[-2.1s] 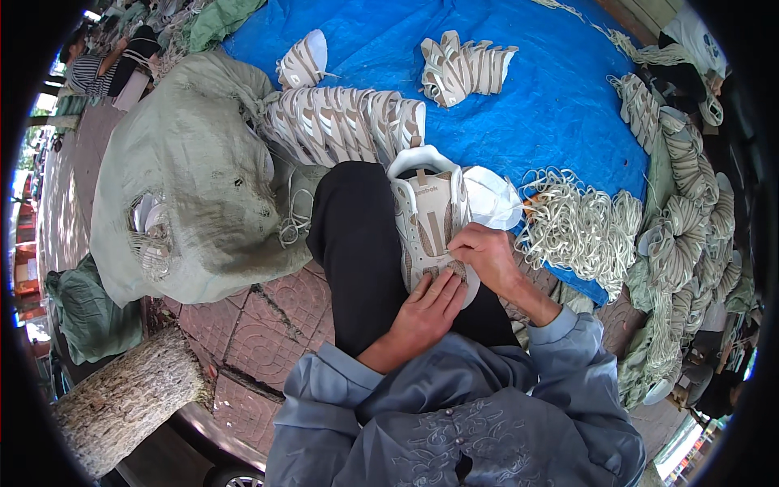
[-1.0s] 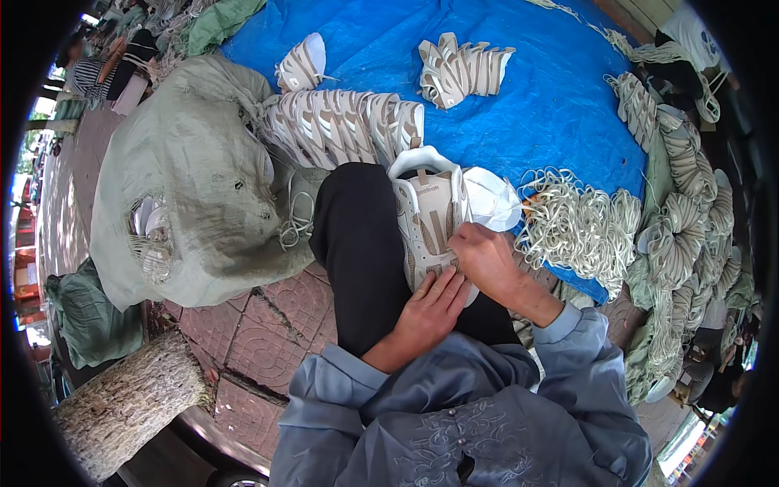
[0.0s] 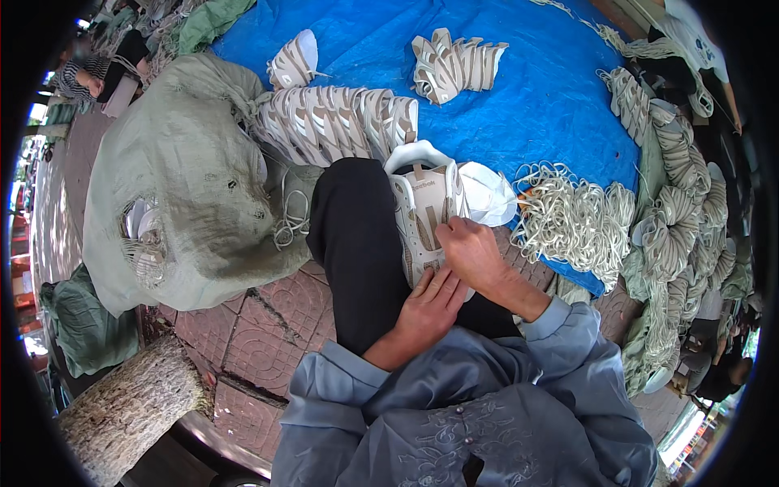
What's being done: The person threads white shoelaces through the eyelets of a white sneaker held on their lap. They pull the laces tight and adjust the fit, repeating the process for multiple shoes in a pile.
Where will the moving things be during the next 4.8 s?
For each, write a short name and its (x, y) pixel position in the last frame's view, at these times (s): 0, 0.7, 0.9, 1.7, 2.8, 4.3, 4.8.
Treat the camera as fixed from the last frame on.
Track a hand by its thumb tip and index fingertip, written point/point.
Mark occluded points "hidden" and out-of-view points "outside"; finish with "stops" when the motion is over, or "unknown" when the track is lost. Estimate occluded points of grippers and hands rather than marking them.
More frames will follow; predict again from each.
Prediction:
white and beige sneaker upper: (428, 223) (426, 222) (426, 222) (428, 223) (430, 220) (433, 223) (446, 223)
flat white shoelace: hidden hidden hidden hidden (432, 233) (434, 243) (451, 242)
left hand: (452, 306)/(463, 280) (447, 305)/(460, 283) (448, 307)/(463, 284) (433, 288)/(444, 273) (424, 250)/(425, 249) (424, 246)/(416, 250) (414, 226)/(422, 229)
right hand: (447, 243)/(450, 241) (440, 242)/(441, 241) (446, 241)/(445, 238) (441, 238)/(440, 237) (445, 234)/(440, 228) (447, 242)/(439, 223) (484, 243)/(478, 220)

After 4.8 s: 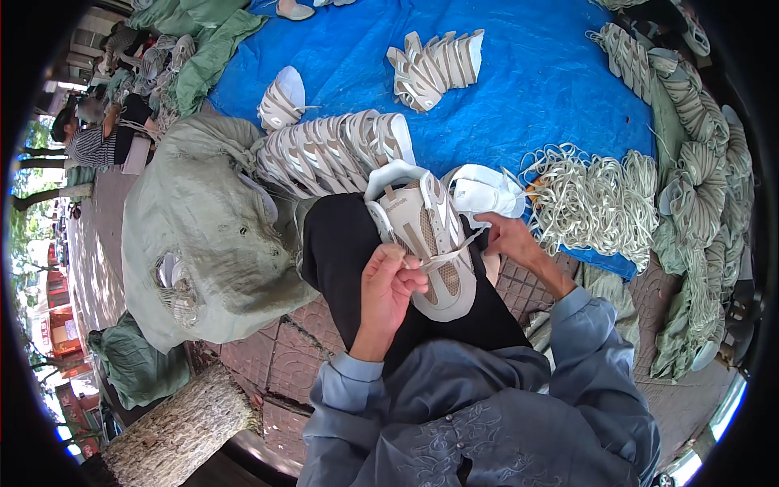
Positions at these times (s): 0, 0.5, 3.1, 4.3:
flat white shoelace: (441, 257) (415, 263) (351, 411) (360, 289)
left hand: (389, 253)/(398, 254) (96, 369)/(95, 358) (113, 344)/(113, 336) (412, 279)/(410, 279)
right hand: (484, 249)/(475, 227) (514, 218)/(516, 218) unknown

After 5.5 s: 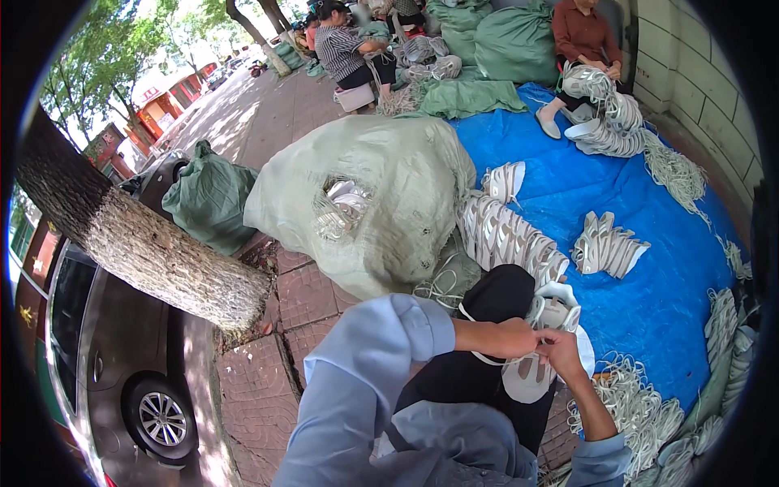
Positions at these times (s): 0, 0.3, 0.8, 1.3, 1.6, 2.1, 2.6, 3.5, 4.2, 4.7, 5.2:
flat white shoelace: (489, 359) (466, 329) (459, 334) (467, 334) (465, 336) (465, 337) (529, 352) (538, 365) stops
left hand: (521, 348)/(526, 341) (513, 352)/(520, 344) (507, 352)/(508, 350) (511, 356)/(516, 351) (507, 357)/(513, 353) (515, 356)/(516, 351) (526, 345)/(526, 342) (545, 353)/(536, 357) (550, 357)/(545, 359) (550, 358)/(544, 359) (545, 361)/(543, 360)
right hand: (537, 351)/(532, 339) (534, 350)/(529, 342) (529, 351)/(524, 345) (538, 338)/(533, 336) (533, 346)/(530, 340) (530, 345)/(524, 343) (550, 345)/(547, 339) (545, 370)/(547, 371) (548, 370)/(552, 374) (542, 371)/(545, 369) (548, 371)/(555, 354)

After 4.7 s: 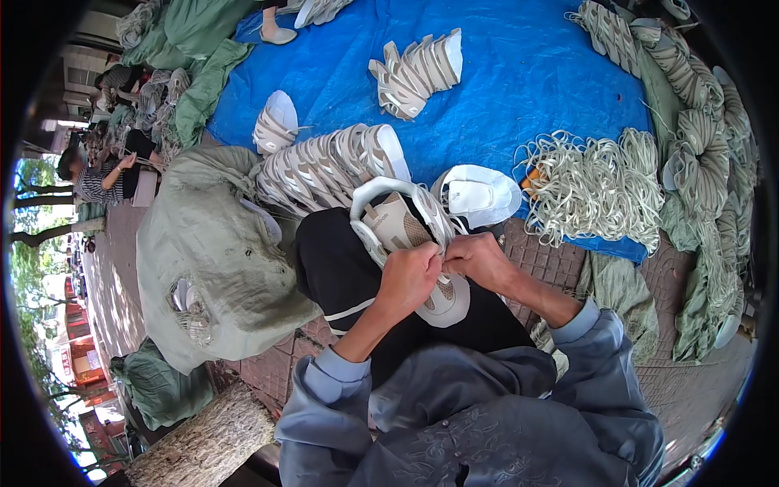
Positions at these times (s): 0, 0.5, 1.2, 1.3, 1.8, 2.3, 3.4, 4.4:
white and beige sneaker upper: (420, 250) (419, 252) (419, 251) (418, 250) (419, 251) (410, 247) (404, 253) (404, 253)
flat white shoelace: (442, 270) (440, 274) (427, 276) (426, 273) (432, 277) (395, 264) (398, 271) (383, 270)
left hand: (437, 256)/(434, 261) (434, 265)/(434, 264) (429, 255)/(424, 259) (426, 255)/(421, 258) (433, 256)/(429, 266) (340, 241)/(350, 241) (374, 226)/(386, 210) (306, 199)/(320, 198)
right hand: (447, 268)/(449, 262) (452, 264)/(440, 243) (450, 259)/(450, 253) (446, 260)/(446, 254) (449, 259)/(454, 252) (426, 268)/(424, 249) (386, 240)/(391, 230) (372, 251)/(353, 224)

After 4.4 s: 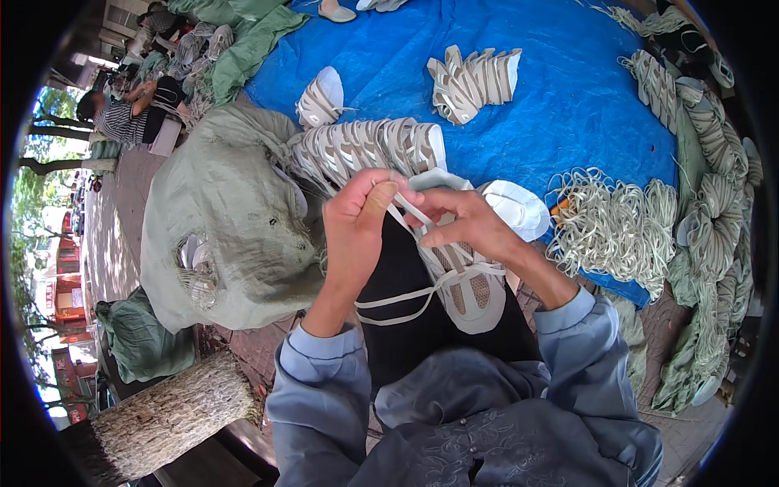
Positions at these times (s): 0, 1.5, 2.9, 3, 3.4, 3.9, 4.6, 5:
flat white shoelace: (441, 265) (454, 223) (458, 226) (462, 222) (461, 195) (469, 200) (467, 204) (469, 190)
left hand: (384, 178)/(396, 181) (439, 300)/(439, 285) (415, 305)/(410, 283) (403, 300)/(399, 283) (474, 271)/(476, 266) (467, 278)/(478, 269) (484, 269)/(473, 271) (496, 237)/(484, 241)
right hand: (429, 245)/(411, 214) (434, 63)/(431, 75) (454, 35)/(449, 50) (444, 36)/(440, 51) (404, 51)/(432, 71) (411, 73)/(442, 92) (407, 73)/(435, 92) (412, 70)/(434, 87)

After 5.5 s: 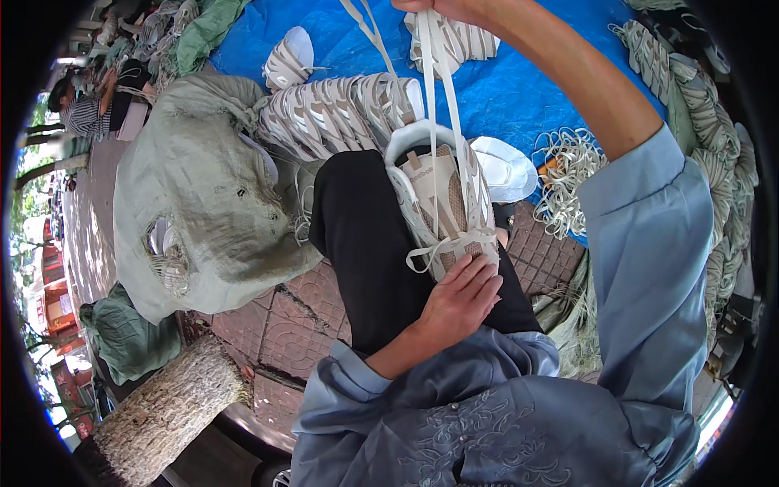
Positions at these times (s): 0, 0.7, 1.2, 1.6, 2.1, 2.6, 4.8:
flat white shoelace: (448, 170) (448, 146) (450, 150) (447, 152) (434, 148) (439, 154) (463, 215)
left hand: (492, 301)/(498, 279) (472, 279)/(474, 261) (421, 240)/(422, 234) (487, 287)/(497, 266) (454, 264)/(449, 247) (445, 256)/(445, 248) (228, 179)/(242, 180)

